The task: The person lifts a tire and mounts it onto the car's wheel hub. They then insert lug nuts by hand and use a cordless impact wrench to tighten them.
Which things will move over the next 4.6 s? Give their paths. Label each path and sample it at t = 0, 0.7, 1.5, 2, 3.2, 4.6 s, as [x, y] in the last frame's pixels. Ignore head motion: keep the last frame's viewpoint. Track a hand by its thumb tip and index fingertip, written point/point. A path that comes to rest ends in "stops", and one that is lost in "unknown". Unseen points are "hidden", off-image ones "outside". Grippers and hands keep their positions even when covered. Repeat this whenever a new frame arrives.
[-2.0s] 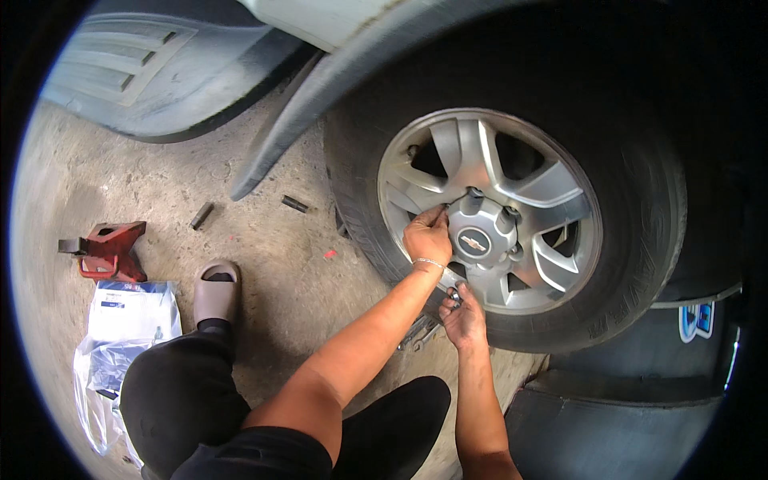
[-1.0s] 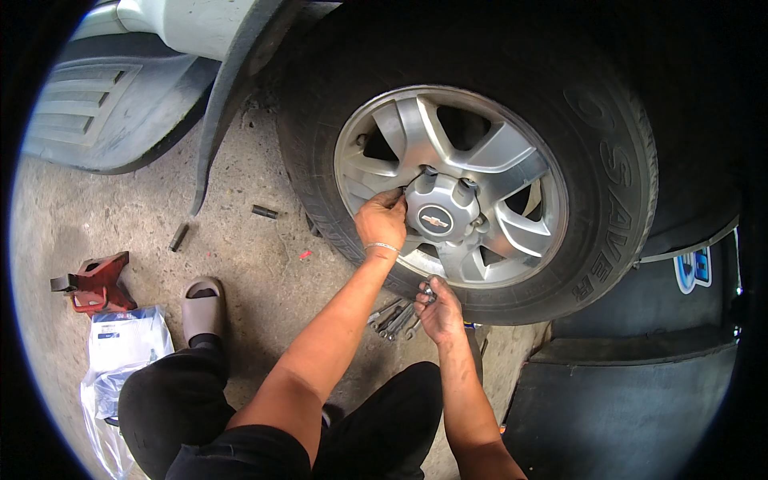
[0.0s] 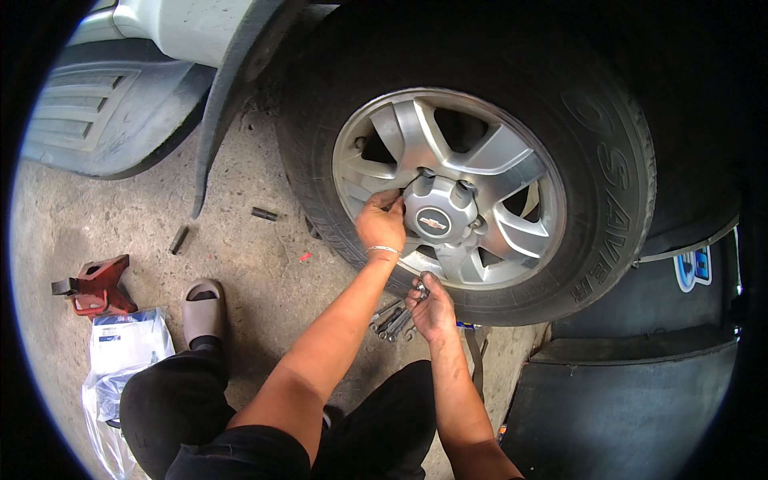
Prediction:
chrome lug nut: [418, 284] [422, 286] [418, 278] [414, 258] [424, 179] [422, 175]
chrome lug nut: [422, 293] [425, 295] [422, 287] [430, 264] [459, 292] [465, 288]
left hand: [398, 198]/[394, 192] [400, 197]/[395, 191] [396, 198]/[392, 199] [408, 218]/[406, 206] [425, 182]/[417, 180] [424, 176]/[409, 178]
right hand: [428, 275]/[425, 276] [433, 277]/[428, 278] [433, 273]/[425, 269] [423, 259]/[421, 245] [466, 280]/[460, 272] [479, 276]/[468, 265]

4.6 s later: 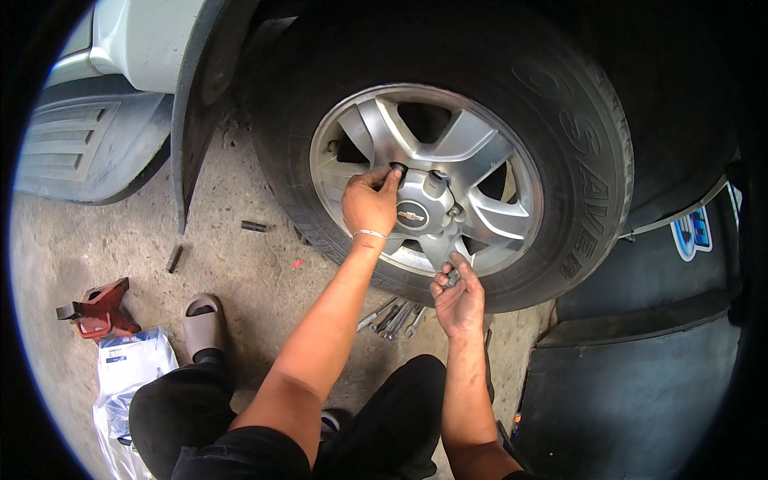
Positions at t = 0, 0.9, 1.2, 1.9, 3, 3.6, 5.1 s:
chrome lug nut: [452, 277] [451, 277] [458, 248] [458, 192] [435, 178] stops
right hand: [465, 264]/[453, 254] [459, 271]/[451, 249] [464, 250]/[462, 233] [462, 206]/[463, 187] [447, 189]/[442, 180] [447, 183]/[441, 178] [452, 187]/[443, 182]

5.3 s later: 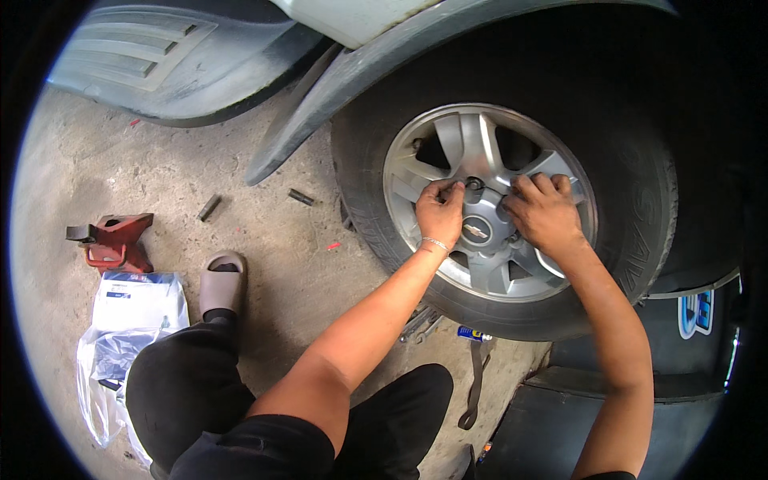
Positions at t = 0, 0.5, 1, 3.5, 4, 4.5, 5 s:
yellow cordless impact wrench: hidden hidden hidden [507, 306] [437, 389] [405, 388] [482, 408]
dark deep lug socket: [301, 197] [301, 197] [301, 197] hidden hidden hidden [530, 298]
slim black socket: hidden hidden hidden [529, 299] [426, 351] [398, 351] hidden
chrome lug nut: [505, 199] [503, 201] [508, 199] hidden [481, 201] stops
left hand: [461, 183]/[456, 184] [414, 184]/[412, 184] [321, 215]/[311, 209] unknown
right hand: [516, 216]/[511, 206] [511, 216]/[511, 204] [515, 219]/[512, 206] [508, 304]/[506, 321] [442, 384]/[449, 376] [398, 390]/[406, 383] [468, 411]/[471, 405]

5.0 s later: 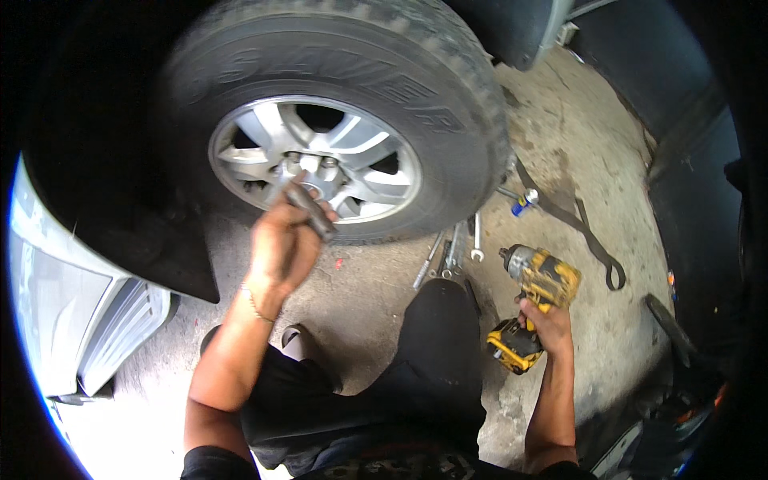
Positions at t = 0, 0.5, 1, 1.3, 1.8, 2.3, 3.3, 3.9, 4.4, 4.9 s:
yellow cordless impact wrench: [538, 288] [380, 258] [366, 262] [361, 246] [340, 238] [342, 239] [340, 237] [341, 236] [327, 233] [344, 245]
dark deep lug socket: [311, 212] [291, 211] [329, 193] [342, 174] [337, 174] [340, 177] [337, 175] [337, 176] [333, 173] [330, 170]
left hand: [300, 205]/[307, 171] [273, 203]/[284, 185] [331, 200]/[347, 194] [343, 188]/[365, 190] [321, 180]/[349, 200] [265, 169]/[311, 169] [269, 169]/[313, 170] [269, 167]/[314, 170] [267, 164]/[308, 165] [269, 164]/[309, 172]
right hand: [520, 304]/[523, 294] [354, 281]/[359, 257] [347, 271]/[364, 245] [348, 251]/[376, 214] [327, 243]/[364, 209] [326, 240]/[359, 211] [322, 241]/[357, 207] [329, 239]/[359, 205] [314, 243]/[352, 198] [327, 242]/[363, 205]

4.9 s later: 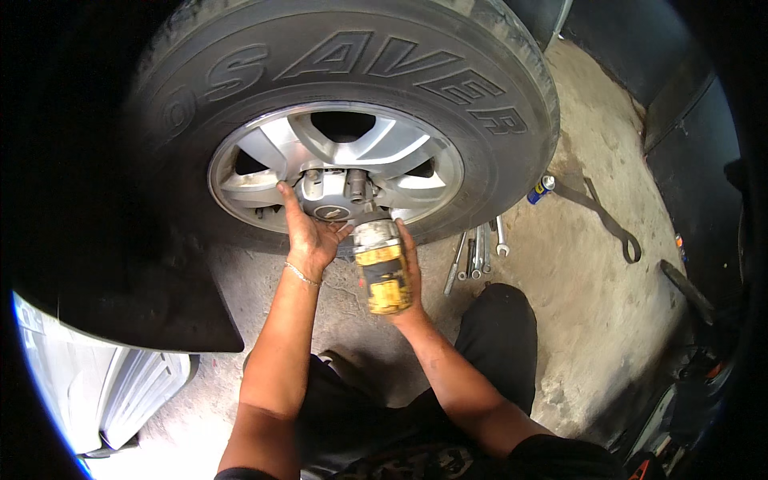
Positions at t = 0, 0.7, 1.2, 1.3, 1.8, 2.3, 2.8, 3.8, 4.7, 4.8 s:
yellow cordless impact wrench: [383, 268] [501, 300] [496, 293] [473, 284] [383, 246] [380, 248] [373, 247] [386, 268] [380, 263] [379, 264]
dark deep lug socket: [356, 185] [356, 185] [356, 185] [356, 185] [359, 184] [361, 184] [361, 184] [378, 208] stops
left hand: [278, 186]/[322, 188] [427, 315]/[414, 285] [419, 294]/[400, 267] [386, 260]/[370, 246] [336, 204]/[325, 215] [337, 205]/[330, 206] [343, 203]/[367, 212] [373, 222]/[386, 234] [311, 203]/[339, 210] [311, 202]/[339, 210]
right hand: [363, 267]/[397, 220] [477, 337]/[473, 258] [463, 324]/[470, 254] [432, 309]/[450, 242] [371, 254]/[395, 210] [359, 256]/[397, 214] [355, 259]/[393, 205] [369, 279]/[401, 238] [364, 270]/[392, 233] [362, 271]/[392, 232]

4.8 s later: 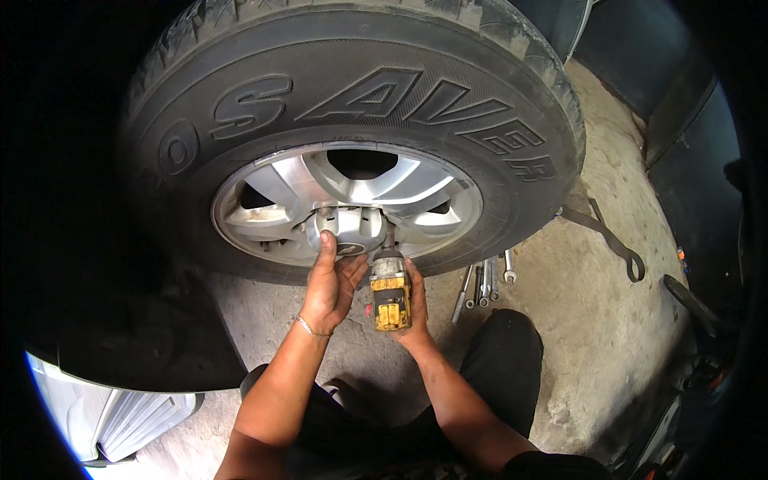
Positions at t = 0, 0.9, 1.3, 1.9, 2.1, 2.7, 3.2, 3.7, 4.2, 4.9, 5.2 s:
yellow cordless impact wrench: [390, 294] [405, 323] [384, 303] [376, 296] [380, 294] [384, 286] [388, 291] [362, 312] [359, 306] [347, 287] [348, 288]
dark deep lug socket: [388, 238] [386, 265] [368, 255] [365, 253] [365, 252] [366, 248] [366, 251] [328, 255] [330, 251] [322, 244] [323, 243]
left hand: [321, 234]/[348, 239] [391, 279]/[405, 289] [368, 261]/[384, 271] [388, 276]/[372, 261] [389, 273]/[379, 260] [386, 258]/[373, 249] [387, 253]/[373, 250] [356, 274]/[345, 277] [362, 278]/[338, 266] [352, 273]/[333, 250] [353, 273]/[329, 248]
right hand: [373, 302]/[402, 261] [384, 332]/[416, 292] [372, 312]/[395, 271] [356, 302]/[381, 270] [366, 297]/[389, 262] [369, 297]/[396, 255] [369, 300]/[396, 260] [343, 323]/[370, 279] [333, 315]/[356, 274] [336, 307]/[362, 257] [337, 305]/[361, 257]

